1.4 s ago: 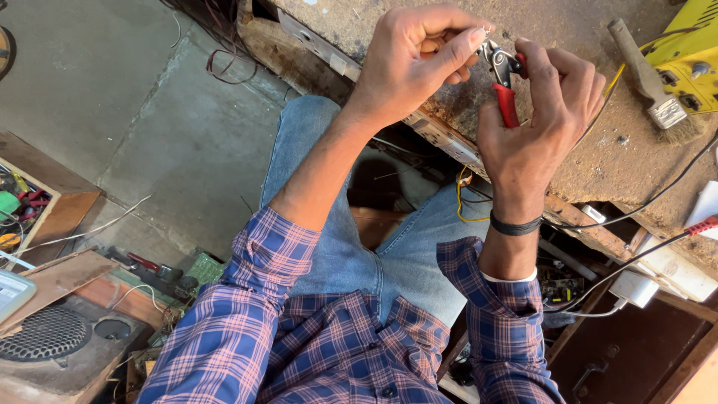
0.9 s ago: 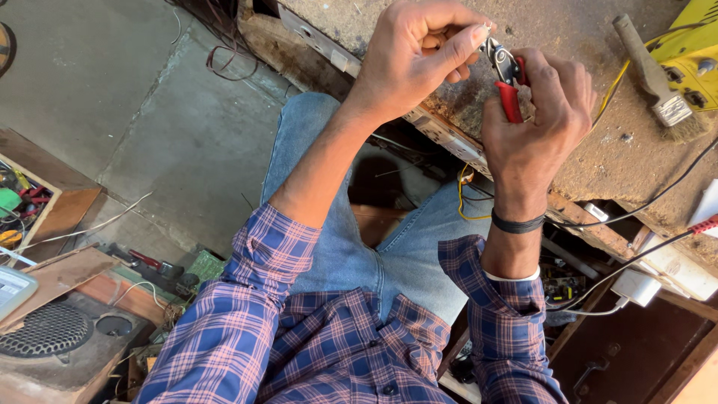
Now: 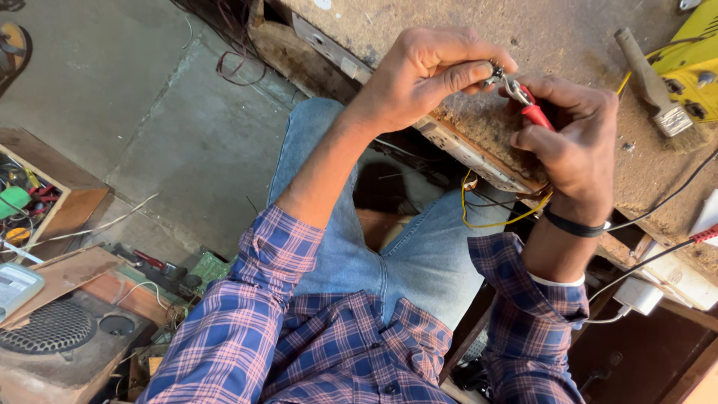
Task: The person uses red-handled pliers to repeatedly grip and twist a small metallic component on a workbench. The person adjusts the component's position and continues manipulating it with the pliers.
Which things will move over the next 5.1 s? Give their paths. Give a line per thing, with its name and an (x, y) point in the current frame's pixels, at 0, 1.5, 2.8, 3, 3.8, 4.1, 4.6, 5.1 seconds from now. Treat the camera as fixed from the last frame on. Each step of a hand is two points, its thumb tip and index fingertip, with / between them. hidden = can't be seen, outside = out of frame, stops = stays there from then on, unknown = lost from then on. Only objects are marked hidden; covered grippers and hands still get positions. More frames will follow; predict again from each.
red-handled cutting pliers: (526, 102) (532, 64) stops
small black and metal potentiometer: (494, 74) (503, 87) (514, 82) (507, 85) (501, 88) (499, 90) (494, 94) (517, 87)
left hand: (486, 76)/(506, 66) (491, 95)/(507, 71) (506, 100)/(519, 67) (503, 93)/(511, 69) (503, 101)/(507, 73) (496, 103)/(502, 77) (495, 109)/(502, 82) (492, 95)/(500, 75)
right hand: (524, 133)/(512, 98) (493, 103)/(518, 82) (507, 93)/(519, 83) (499, 96)/(513, 76) (502, 102)/(513, 88) (506, 101)/(516, 96) (499, 106)/(509, 101) (525, 110)/(543, 89)

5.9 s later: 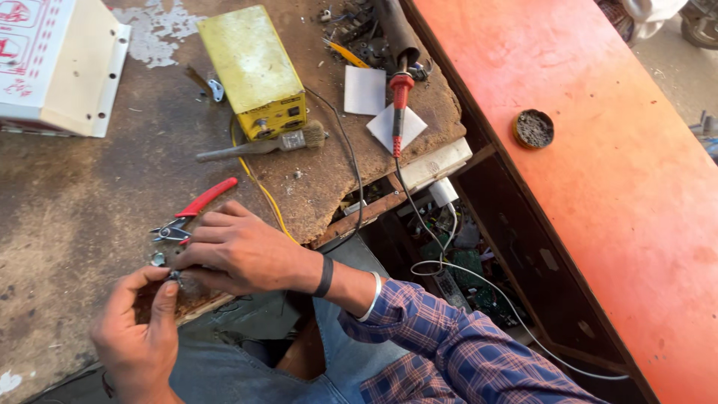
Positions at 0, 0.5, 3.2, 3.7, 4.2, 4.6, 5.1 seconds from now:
small black and metal potentiometer: (174, 276) (151, 270) hidden hidden hidden hidden (154, 271)
left hand: (173, 281)/(161, 279) (153, 280)/(144, 272) unknown
right hand: (194, 282)/(182, 266) (182, 278)/(162, 261) unknown

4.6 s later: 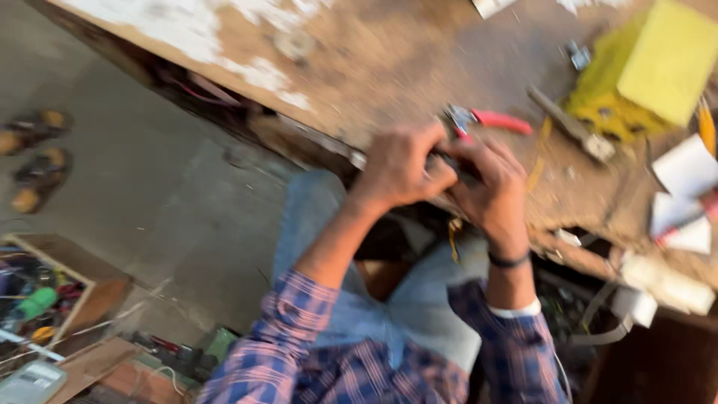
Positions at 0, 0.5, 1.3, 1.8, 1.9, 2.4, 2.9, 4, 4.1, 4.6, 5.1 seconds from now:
small black and metal potentiometer: hidden (446, 154) (460, 159) stops
left hand: (445, 164)/(436, 148) (451, 163)/(441, 145) (459, 147)/(445, 153) (457, 166)/(459, 145) (456, 164)/(457, 147) (458, 164)/(458, 147) (457, 164)/(457, 143) (457, 163)/(463, 141) (457, 164)/(462, 142) (453, 161)/(457, 143) (456, 166)/(460, 144)
right hand: (449, 173)/(453, 152) (448, 167)/(460, 151) (456, 169)/(470, 151) (458, 164)/(469, 153) (461, 160)/(468, 152) (463, 159)/(475, 161) (466, 158)/(479, 163) (468, 160)/(473, 156) (468, 158)/(472, 155) (468, 156)/(470, 156) (474, 154)/(472, 162)

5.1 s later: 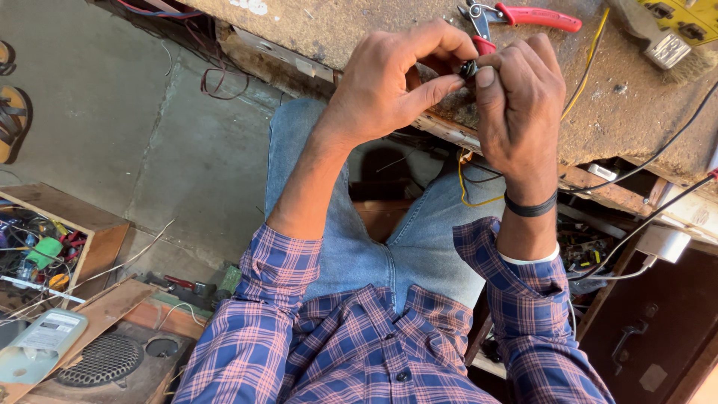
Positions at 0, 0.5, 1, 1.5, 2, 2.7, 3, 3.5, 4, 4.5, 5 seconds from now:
right hand: (485, 66)/(482, 77) (476, 74)/(479, 80) (474, 77)/(478, 72) (470, 75)/(476, 69) (473, 76)/(480, 73) (472, 78)/(481, 73) (474, 75)/(483, 70) stops

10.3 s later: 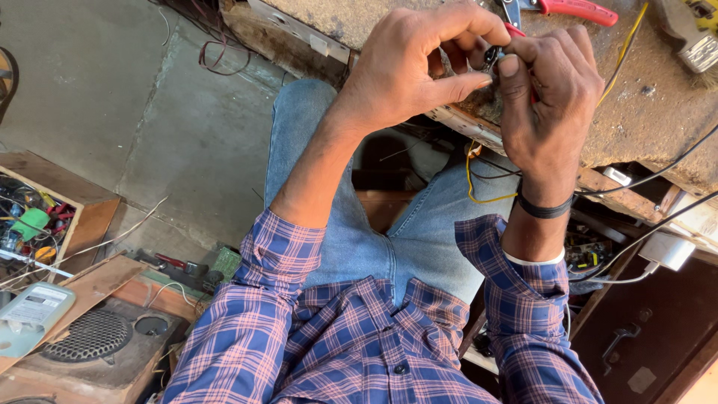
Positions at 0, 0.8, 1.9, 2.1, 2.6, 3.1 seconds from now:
left hand: (487, 80)/(499, 35) (487, 70)/(502, 31) (486, 60)/(489, 36) (488, 59)/(489, 36) (484, 60)/(495, 10) (481, 57)/(496, 18)
right hand: (505, 55)/(508, 55) (504, 60)/(512, 61) (496, 61)/(514, 58) (496, 62)/(512, 55) (495, 67)/(511, 48) (482, 66)/(509, 45)

